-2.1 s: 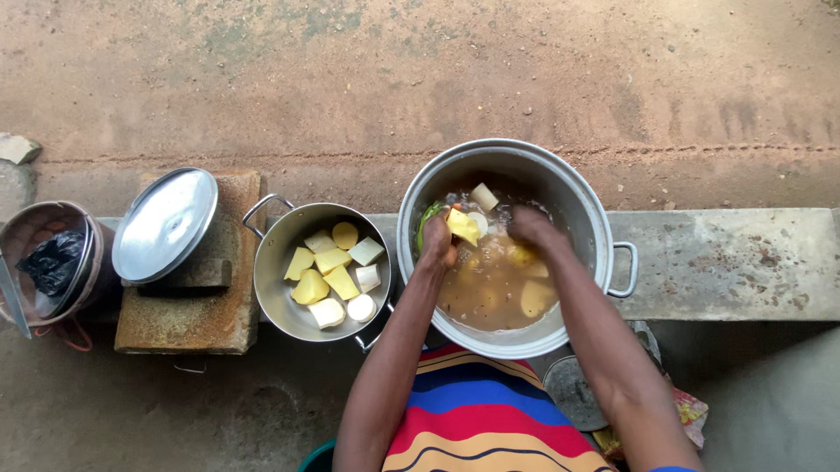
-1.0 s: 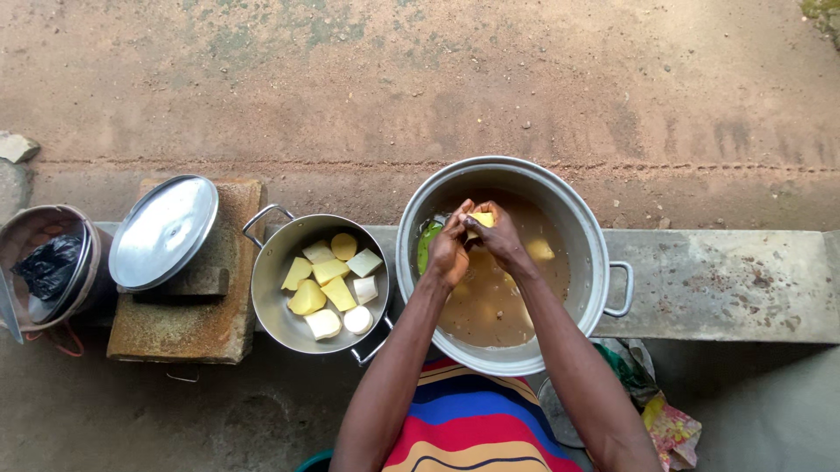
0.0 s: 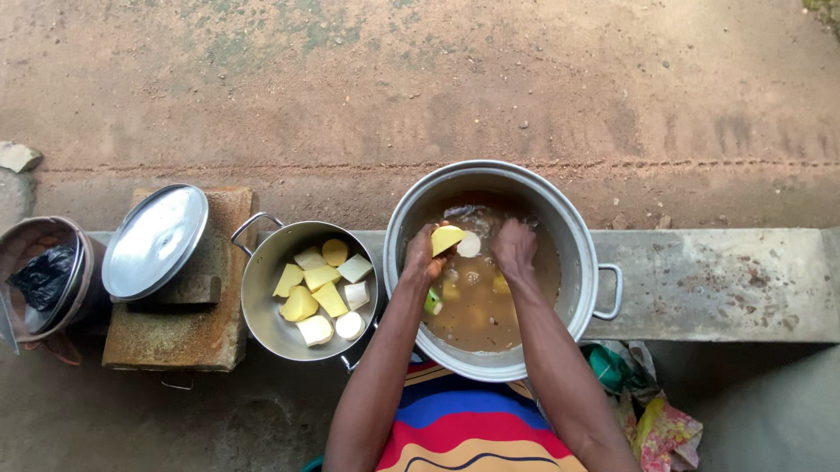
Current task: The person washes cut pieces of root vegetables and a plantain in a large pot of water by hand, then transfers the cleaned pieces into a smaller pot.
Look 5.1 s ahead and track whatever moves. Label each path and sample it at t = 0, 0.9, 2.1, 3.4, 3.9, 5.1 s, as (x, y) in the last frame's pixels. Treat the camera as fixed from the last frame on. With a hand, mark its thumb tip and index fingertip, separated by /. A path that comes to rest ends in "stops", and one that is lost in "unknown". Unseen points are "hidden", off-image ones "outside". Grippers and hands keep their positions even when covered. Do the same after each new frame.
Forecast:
yellow root vegetable wedge: (446, 239) (458, 236) (463, 267) (366, 288) (401, 312) (375, 291)
left hand: (435, 224)/(445, 224) (441, 223)/(454, 223) (429, 265)/(443, 255) (307, 300)/(321, 283) (345, 307)/(355, 310) (471, 248)/(464, 253)
right hand: (495, 228)/(501, 231) (452, 239)/(466, 224) (456, 280)/(453, 259) (321, 312)/(326, 284) (380, 306)/(371, 304) (517, 254)/(520, 251)

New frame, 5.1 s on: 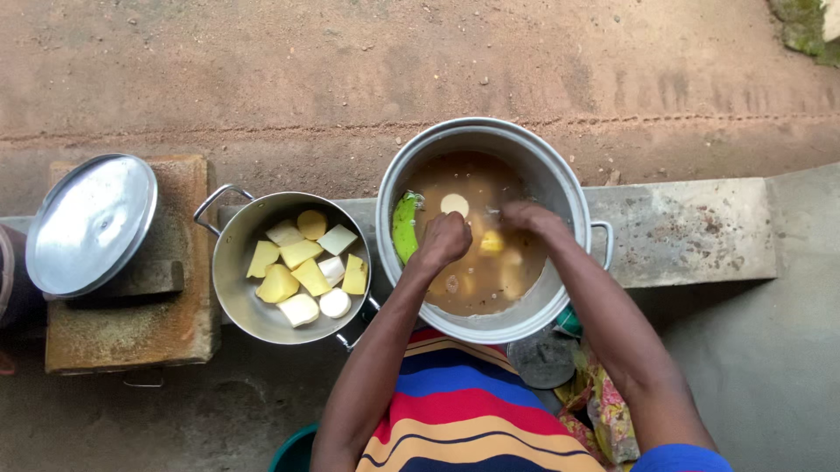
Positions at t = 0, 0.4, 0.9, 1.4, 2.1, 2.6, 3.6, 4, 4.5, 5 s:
round yellow root vegetable slice: hidden hidden hidden hidden hidden hidden (459, 217) (464, 237) (477, 211) (477, 212)
left hand: (465, 225)/(457, 231) (456, 232)/(450, 233) (462, 232)/(457, 237) (457, 252)/(456, 253) (451, 268)/(450, 258) (459, 256)/(458, 245) (447, 200)/(444, 210) (458, 220)/(446, 223) (458, 219)/(449, 227) (455, 221)/(462, 216)
right hand: (503, 228)/(505, 224) (477, 280)/(477, 270) (458, 286)/(449, 275) (470, 298)/(462, 287) (441, 297)/(469, 303) (490, 292)/(478, 271) (469, 248)/(468, 237) (470, 243)/(479, 235) (474, 207)/(467, 199) (486, 192)/(470, 200)

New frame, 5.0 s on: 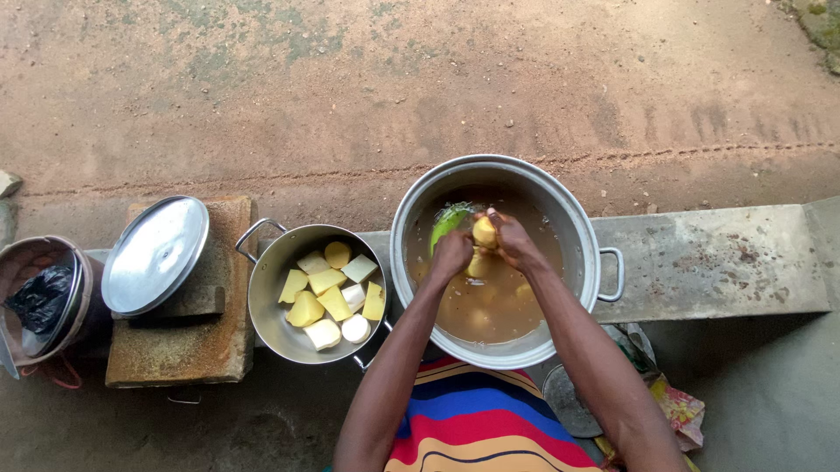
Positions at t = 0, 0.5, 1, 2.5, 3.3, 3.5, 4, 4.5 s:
round yellow root vegetable slice: (484, 232) (465, 235) (453, 229) (460, 232) (475, 244) (480, 238) (501, 240) (382, 251)
left hand: (464, 241)/(471, 237) (456, 218)/(468, 223) (441, 217)/(455, 221) (444, 214)/(460, 220) (475, 226)/(482, 231) (468, 221)/(483, 223) (479, 239)/(482, 232) (354, 285)/(353, 262)
right hand: (491, 212)/(477, 220) (489, 221)/(488, 219) (472, 230)/(462, 229) (472, 236)/(477, 227) (473, 246)/(473, 223) (473, 255)/(486, 212) (492, 251)/(504, 230) (367, 263)/(372, 237)

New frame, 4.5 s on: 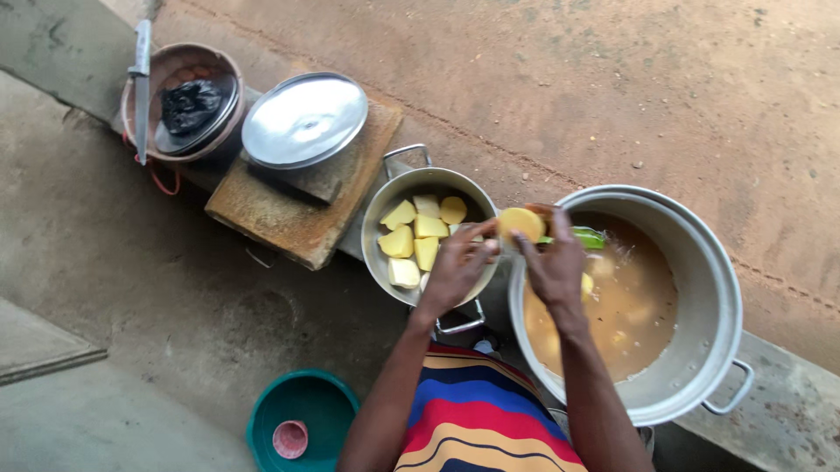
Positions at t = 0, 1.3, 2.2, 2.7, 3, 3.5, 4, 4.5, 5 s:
round yellow root vegetable slice: (520, 226) (406, 251) stops
handful of yellow and white root vegetable chunks: hidden hidden hidden hidden hidden hidden (554, 328) (590, 305) (592, 263)
left hand: (493, 245)/(496, 222) (524, 216)/(535, 218) (575, 272)/(569, 264) (556, 267)/(543, 267) (569, 280)/(551, 276) (562, 305)/(561, 308) (561, 320)/(552, 317) (585, 269)/(571, 282) (594, 227)/(590, 234)
right hand: (514, 231)/(531, 209) (618, 257)/(626, 251) (571, 277)/(567, 286) (564, 272)/(559, 280) (566, 290)/(568, 290) (570, 307)/(563, 302) (554, 323)/(550, 313) (598, 287)/(585, 285) (612, 246)/(591, 246)

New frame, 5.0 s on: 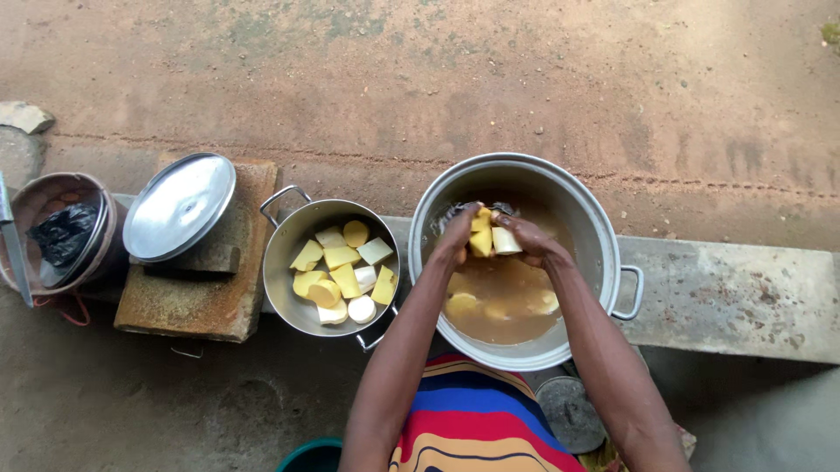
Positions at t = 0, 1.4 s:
left hand: (478, 203)/(484, 210) (498, 231)/(499, 238)
right hand: (496, 215)/(483, 221) (497, 240)/(493, 229)

